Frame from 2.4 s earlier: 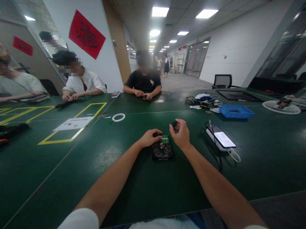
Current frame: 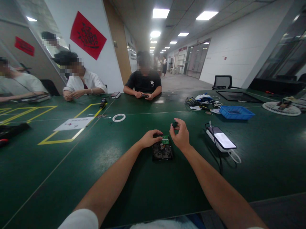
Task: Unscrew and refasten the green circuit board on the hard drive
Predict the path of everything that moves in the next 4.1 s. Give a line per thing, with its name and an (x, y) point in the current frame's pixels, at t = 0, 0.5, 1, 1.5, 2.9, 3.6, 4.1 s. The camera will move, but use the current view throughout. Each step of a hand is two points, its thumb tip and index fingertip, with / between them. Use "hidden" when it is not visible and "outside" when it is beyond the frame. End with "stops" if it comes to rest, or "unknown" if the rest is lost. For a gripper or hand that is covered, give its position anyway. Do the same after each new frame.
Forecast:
green and black screwdriver: (174, 126) (174, 125) (173, 125) (173, 126) (174, 126) (178, 134) (176, 138)
left hand: (162, 138)/(163, 134) (162, 138)/(163, 133) (162, 138)/(163, 134) (161, 138)/(163, 134) (148, 128)/(149, 127) (150, 125)/(150, 126) (164, 128)/(165, 129)
right hand: (172, 126)/(175, 119) (172, 127)/(175, 119) (172, 127)/(175, 119) (171, 127)/(175, 120) (172, 126)/(177, 119) (175, 124)/(177, 122) (168, 129)/(167, 129)

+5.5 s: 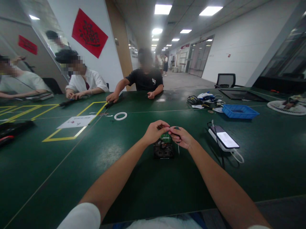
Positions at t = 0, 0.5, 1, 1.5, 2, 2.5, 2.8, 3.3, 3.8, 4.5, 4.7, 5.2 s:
green and black screwdriver: (177, 137) (178, 135) (175, 137) (174, 137) (174, 137) (175, 136) (177, 138) (178, 140) (177, 131) (173, 129) (173, 125) (171, 123)
hard drive with green circuit board: (164, 146) (164, 146) (164, 146) (164, 146) (164, 146) (164, 146) (164, 147) (163, 147) (156, 140) stops
left hand: (169, 128)/(169, 127) (161, 128)/(161, 129) (163, 136)/(163, 132) (163, 137)/(163, 133) (164, 137)/(163, 133) (164, 137)/(163, 133) (163, 136)/(164, 133) (163, 136)/(163, 133) (153, 131)/(153, 127) stops
right hand: (171, 129)/(170, 130) (169, 137)/(170, 137) (169, 141)/(170, 141) (169, 142)/(170, 141) (168, 141)/(168, 141) (167, 139)/(168, 139) (169, 142)/(174, 140) (173, 146)/(175, 142) (174, 129)/(177, 123) (173, 121)/(175, 119) (172, 123)/(178, 117) (167, 123)/(174, 114)

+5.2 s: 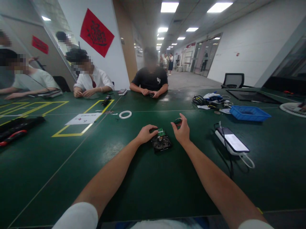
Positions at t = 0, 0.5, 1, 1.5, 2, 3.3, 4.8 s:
green and black screwdriver: (176, 123) (174, 124) (176, 122) (171, 125) stops
right hand: (172, 123)/(180, 114) (172, 124)/(176, 117) (173, 125)/(181, 117) (168, 128)/(176, 119) stops

